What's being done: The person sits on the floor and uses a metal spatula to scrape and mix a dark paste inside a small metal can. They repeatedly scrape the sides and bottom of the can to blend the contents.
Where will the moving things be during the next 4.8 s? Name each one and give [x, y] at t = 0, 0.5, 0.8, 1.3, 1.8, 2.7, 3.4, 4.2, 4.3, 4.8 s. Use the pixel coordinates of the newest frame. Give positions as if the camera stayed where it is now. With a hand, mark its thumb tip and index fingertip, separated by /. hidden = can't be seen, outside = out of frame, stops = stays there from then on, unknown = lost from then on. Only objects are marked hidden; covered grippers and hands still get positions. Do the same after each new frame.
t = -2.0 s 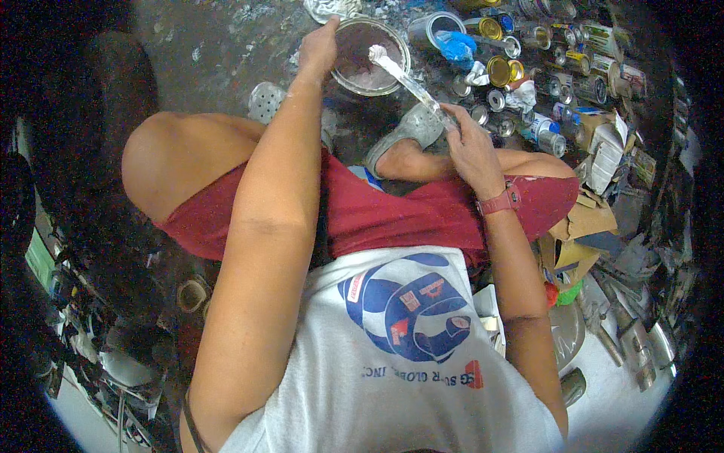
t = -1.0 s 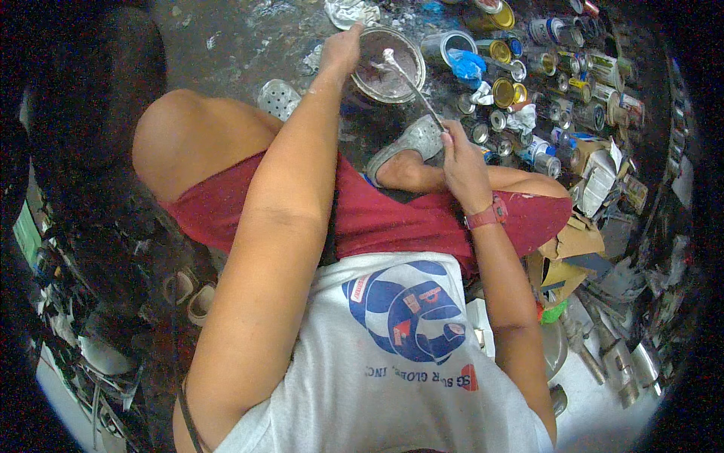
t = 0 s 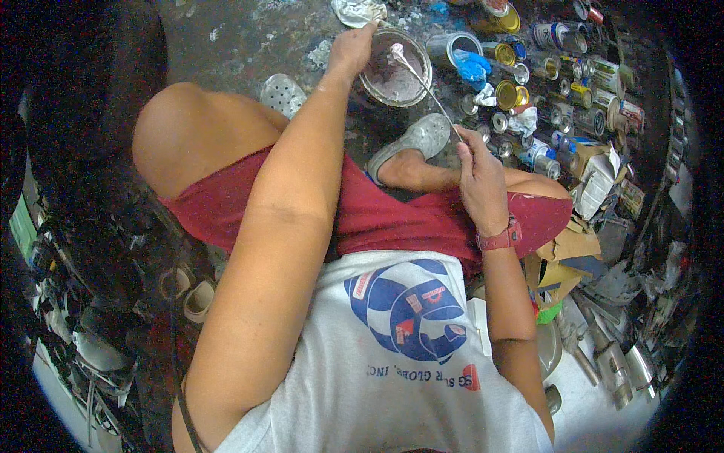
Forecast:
long metal spatula: [430, 95] [418, 111] [426, 106] [423, 101] [431, 106] [434, 108] [428, 81] [415, 73] [418, 74] [435, 81]
left hand: [374, 25]/[367, 37] [385, 29]/[377, 38] [382, 27]/[373, 37] [386, 27]/[378, 37] [383, 28]/[375, 37] [387, 28]/[379, 38] [389, 18]/[372, 27] [393, 25]/[375, 35] stops
right hand: [461, 145]/[458, 129] [450, 150]/[448, 138] [458, 153]/[457, 139] [454, 150]/[453, 138] [466, 153]/[462, 142] [465, 156]/[464, 144] [455, 121]/[451, 104] [430, 83]/[420, 70] [433, 82]/[424, 69] [453, 88]/[445, 77]

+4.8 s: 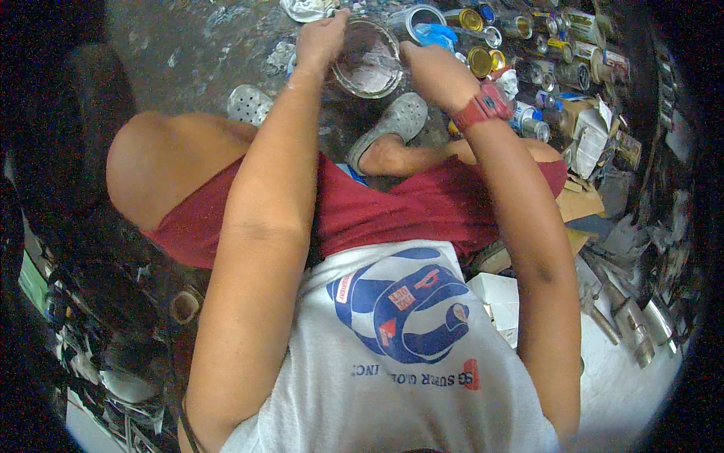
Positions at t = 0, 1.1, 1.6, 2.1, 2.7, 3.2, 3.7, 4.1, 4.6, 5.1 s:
metal can of paste: [366, 60] [359, 53] [351, 51] [348, 60] [355, 68] [358, 71] [333, 79] [327, 68] [331, 65] [334, 58]
long metal spatula: [395, 60] [368, 53] [374, 40] [350, 62] [363, 65] [373, 68] [351, 66] [351, 79] [340, 61] [357, 52]
left hand: [345, 10]/[333, 23] [330, 12]/[324, 19] [310, 21]/[306, 17] [331, 16]/[325, 27] [350, 21]/[340, 29] [352, 22]/[345, 29] [262, 42]/[282, 52] [270, 37]/[290, 36] [276, 30]/[299, 31] [265, 54]/[283, 50]
right hand: [415, 64]/[405, 53] [388, 72]/[380, 60] [390, 62]/[379, 49] [364, 75]/[359, 70] [383, 75]/[385, 76] [384, 73]/[387, 73] [369, 73]/[362, 61] [375, 97]/[371, 78] [349, 89]/[349, 73] [369, 80]/[362, 65]

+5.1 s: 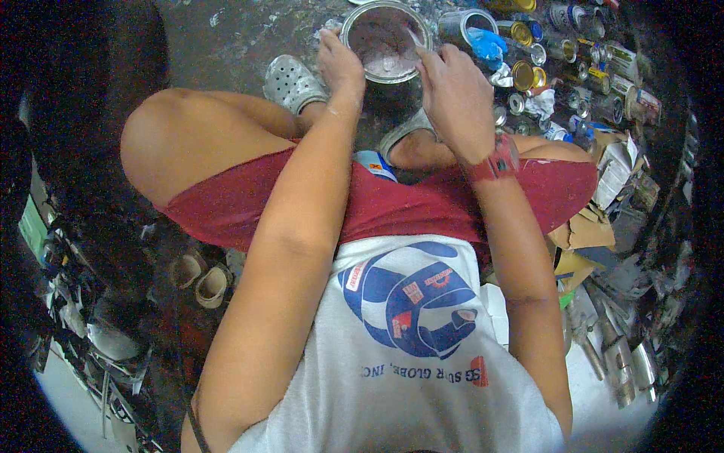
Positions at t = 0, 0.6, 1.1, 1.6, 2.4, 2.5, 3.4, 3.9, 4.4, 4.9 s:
metal can of paste: [386, 44] [380, 31] [375, 28] [388, 20] [380, 22] stops
long metal spatula: [416, 41] [412, 23] [379, 13] [419, 8] [398, 8] [410, 7] [391, 0] [395, 21] [428, 13] outside
left hand: [317, 26]/[334, 26] outside/[328, 0] outside outside outside outside outside stops
right hand: [424, 71]/[418, 55] [423, 55]/[415, 35] [393, 20]/[385, 10] [438, 22]/[437, 11] [420, 25]/[410, 12] [427, 21]/[417, 9] [408, 20]/[403, 3] [435, 61]/[413, 39] [450, 46]/[443, 25] [422, 24]/[413, 3]

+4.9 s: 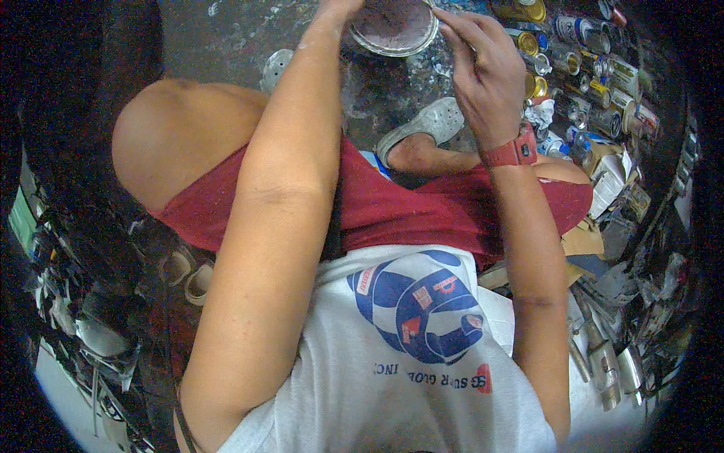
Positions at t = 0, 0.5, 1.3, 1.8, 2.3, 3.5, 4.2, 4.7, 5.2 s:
metal can of paste: [393, 25] [380, 27] [377, 29] [378, 30] [397, 40] [382, 26] [385, 27] [381, 28] [387, 41]
long metal spatula: [431, 6] [429, 12] [425, 21] [397, 12] [419, 42] [391, 16] [396, 22] [383, 26] [395, 25]
right hand: [443, 33]/[437, 10] [424, 18]/[412, 2] [446, 60]/[426, 35] [406, 17]/[393, 5] [424, 49]/[421, 41] [414, 32]/[397, 18] [416, 42]/[401, 23] [389, 37]/[387, 28] [406, 46]/[396, 34]

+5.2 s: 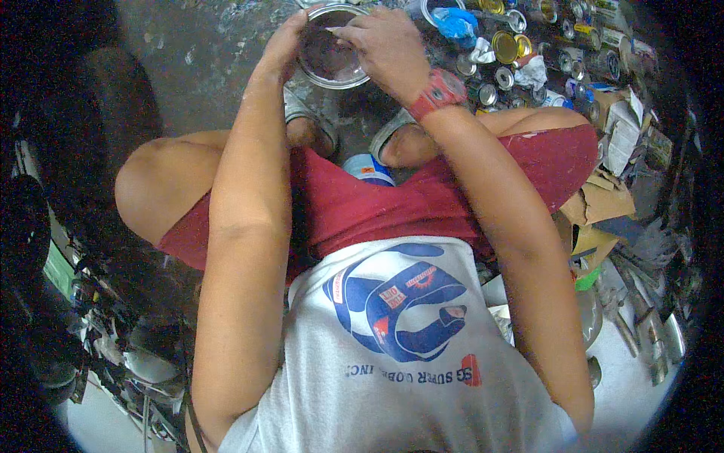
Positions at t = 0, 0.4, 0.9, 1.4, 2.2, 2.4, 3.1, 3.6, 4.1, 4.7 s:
long metal spatula: [334, 31] [342, 40] [332, 43] [331, 47] [338, 44] [336, 55] [335, 49] [335, 66] [344, 32] [335, 44]
left hand: [300, 12]/[320, 8] [296, 14]/[316, 12] [298, 13]/[321, 8] [285, 14]/[302, 7] [285, 56]/[279, 37] [285, 52]/[281, 33] [288, 54]/[282, 36] [288, 51]/[286, 32] [280, 50]/[300, 37] [291, 50]/[303, 41]
right hand: [350, 46]/[338, 39] [375, 56]/[355, 45] [349, 62]/[344, 54] [347, 67]/[335, 60] [361, 37]/[342, 27] [345, 59]/[330, 48] [354, 44]/[339, 37] [352, 54]/[345, 50] [350, 35]/[352, 26] [333, 42]/[329, 35]

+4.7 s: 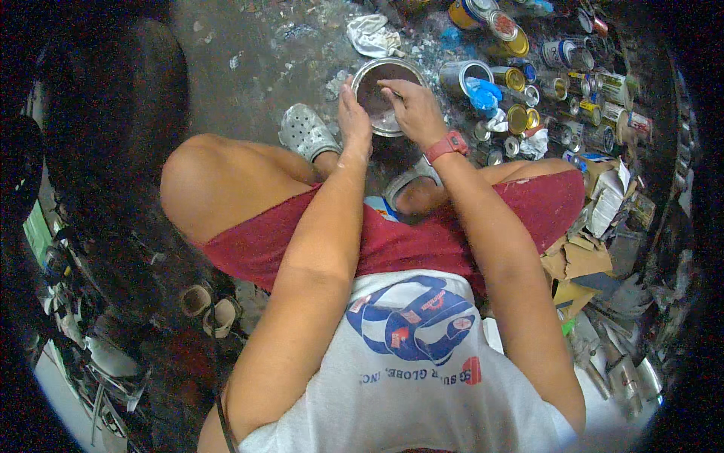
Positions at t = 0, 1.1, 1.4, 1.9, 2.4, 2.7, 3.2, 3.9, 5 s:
metal can of paste: [386, 97] [388, 102] [392, 99] [392, 98] [391, 100] [390, 98] [390, 99] [388, 112] [402, 97]
long metal spatula: [386, 93] [386, 108] [394, 89] [394, 92] [390, 90] [380, 118] [396, 102] hidden [399, 88]
left hand: [339, 85]/[348, 78] [345, 73]/[362, 70] [348, 70]/[366, 68] [352, 68]/[365, 66] [350, 69]/[366, 66] [348, 70]/[364, 66] [347, 71]/[363, 67] [356, 78]/[364, 73] [371, 71]/[379, 67]
right hand: [385, 90]/[381, 83] [402, 120]/[389, 112] [406, 106]/[390, 92] [400, 100]/[387, 85] [394, 99]/[380, 88] [404, 127]/[388, 118] [410, 108]/[395, 96] [400, 116]/[399, 111] [402, 94]/[398, 92]

